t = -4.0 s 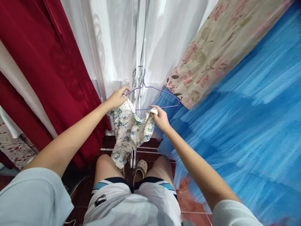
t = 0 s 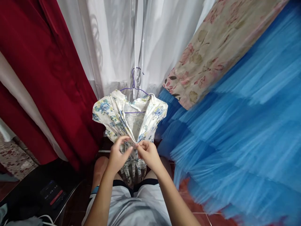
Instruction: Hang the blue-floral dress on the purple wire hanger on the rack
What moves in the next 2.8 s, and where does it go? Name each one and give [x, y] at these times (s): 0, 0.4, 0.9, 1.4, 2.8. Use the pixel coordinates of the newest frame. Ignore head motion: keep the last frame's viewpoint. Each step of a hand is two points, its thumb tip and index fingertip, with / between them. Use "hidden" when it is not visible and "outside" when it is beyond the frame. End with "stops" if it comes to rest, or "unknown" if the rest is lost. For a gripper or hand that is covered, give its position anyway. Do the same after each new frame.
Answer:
blue-floral white dress: [131, 129] [132, 130] [129, 135] [129, 125] [146, 133]
left hand: [130, 146]/[128, 140] [134, 146]/[132, 150] [130, 108]/[131, 100] [99, 84]/[103, 86] [136, 124]/[132, 126]
right hand: [135, 145]/[137, 151] [137, 109]/[138, 114] [136, 99]/[135, 102] [137, 114]/[137, 117] [154, 93]/[157, 97]

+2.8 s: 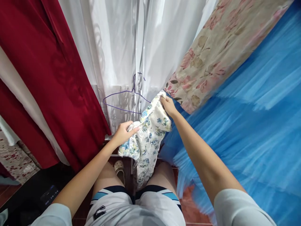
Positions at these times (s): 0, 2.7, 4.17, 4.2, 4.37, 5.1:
blue-floral white dress: [148, 138] [126, 131] [144, 135] [144, 136] [142, 136] [139, 137]
purple wire hanger: [132, 100] [146, 93] [142, 100] stops
left hand: [138, 129]/[133, 131] [101, 124]/[114, 121] [145, 155]/[145, 151] [144, 155]/[144, 151] [142, 158]/[144, 155] [141, 158]/[145, 155]
right hand: [155, 98]/[159, 102] [158, 114]/[163, 98] [144, 147]/[141, 153] [144, 148]/[140, 154] [145, 145]/[142, 150] [141, 107]/[139, 111]

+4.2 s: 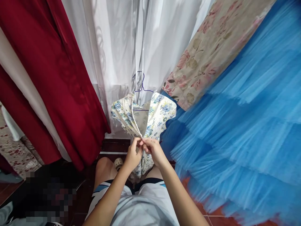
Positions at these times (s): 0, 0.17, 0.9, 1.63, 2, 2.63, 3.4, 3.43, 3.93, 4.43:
blue-floral white dress: [143, 129] [142, 130] [139, 130] [138, 126] [145, 134] [149, 152] [155, 130] [153, 129] [143, 126] [146, 125]
left hand: [144, 146]/[144, 143] [142, 150]/[144, 147] [141, 149]/[144, 147] [105, 91]/[108, 93] [119, 117]/[118, 120] [156, 137]/[159, 133] [138, 132]/[139, 133] [138, 132]/[139, 133] [113, 118]/[114, 119] [111, 105]/[114, 99]
right hand: [143, 139]/[140, 145] [144, 136]/[142, 142] [141, 102]/[139, 106] [140, 117]/[139, 123] [147, 126]/[144, 131] [148, 139]/[146, 140] [172, 92]/[170, 96] [167, 93]/[167, 96] [159, 100]/[155, 101] [160, 99]/[155, 101]

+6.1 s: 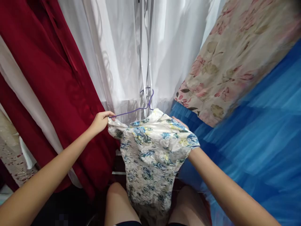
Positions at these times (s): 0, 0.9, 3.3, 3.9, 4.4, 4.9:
blue-floral white dress: [150, 157] [161, 151] hidden [145, 165] [146, 161] [145, 153]
purple wire hanger: [145, 112] [152, 112] hidden [150, 120] stops
left hand: [107, 119]/[115, 116] [128, 114]/[130, 115] unknown
right hand: [180, 117]/[167, 118] [200, 137]/[191, 139] [183, 222]/[170, 193] [161, 179]/[160, 176] [167, 171]/[167, 180] [158, 178]/[159, 189]

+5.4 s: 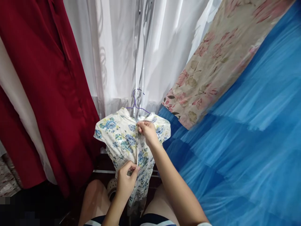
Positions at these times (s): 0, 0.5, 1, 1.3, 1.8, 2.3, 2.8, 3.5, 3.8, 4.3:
blue-floral white dress: [132, 148] [133, 158] [133, 148] [130, 150] [138, 174] [143, 197] [141, 195] [146, 154] [135, 155] [129, 149]
purple wire hanger: [136, 110] [136, 110] [136, 110] [136, 110] [136, 110] [136, 110] [136, 110] [136, 110] [136, 110] [130, 112]
left hand: [138, 167]/[137, 172] [131, 136]/[131, 127] [110, 106]/[110, 106] [94, 130]/[96, 132] [129, 150]/[130, 149] [147, 172]/[148, 160] [138, 172]/[134, 176] [129, 166]/[128, 166] [115, 155]/[114, 154] [106, 123]/[108, 119]
right hand: [138, 121]/[138, 127] [140, 117]/[140, 123] [134, 130]/[137, 134] [130, 145]/[133, 149] [152, 166]/[150, 168] [145, 171]/[140, 169] [145, 182]/[140, 172] [159, 121]/[159, 120] [144, 121]/[143, 120] [145, 124]/[151, 127]

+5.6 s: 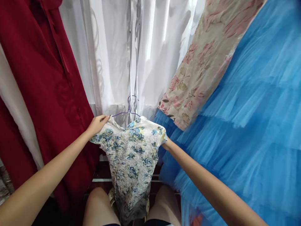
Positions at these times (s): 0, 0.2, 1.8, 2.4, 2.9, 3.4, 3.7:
blue-floral white dress: [133, 160] [130, 161] [129, 156] [123, 155] [128, 160] [128, 160] [139, 149]
purple wire hanger: [128, 117] [128, 118] [144, 113] [133, 122] [139, 121] stops
left hand: [109, 118]/[110, 121] [109, 120]/[111, 119] [99, 128]/[110, 131] [99, 152]/[99, 150] [114, 170]/[114, 164] [114, 174]/[105, 165] [136, 180]/[134, 169]
right hand: [155, 128]/[152, 129] [162, 129]/[158, 132] [162, 133]/[169, 128] [158, 141]/[160, 125] [142, 163]/[143, 158] [142, 163]/[145, 171] [137, 172]/[140, 179]

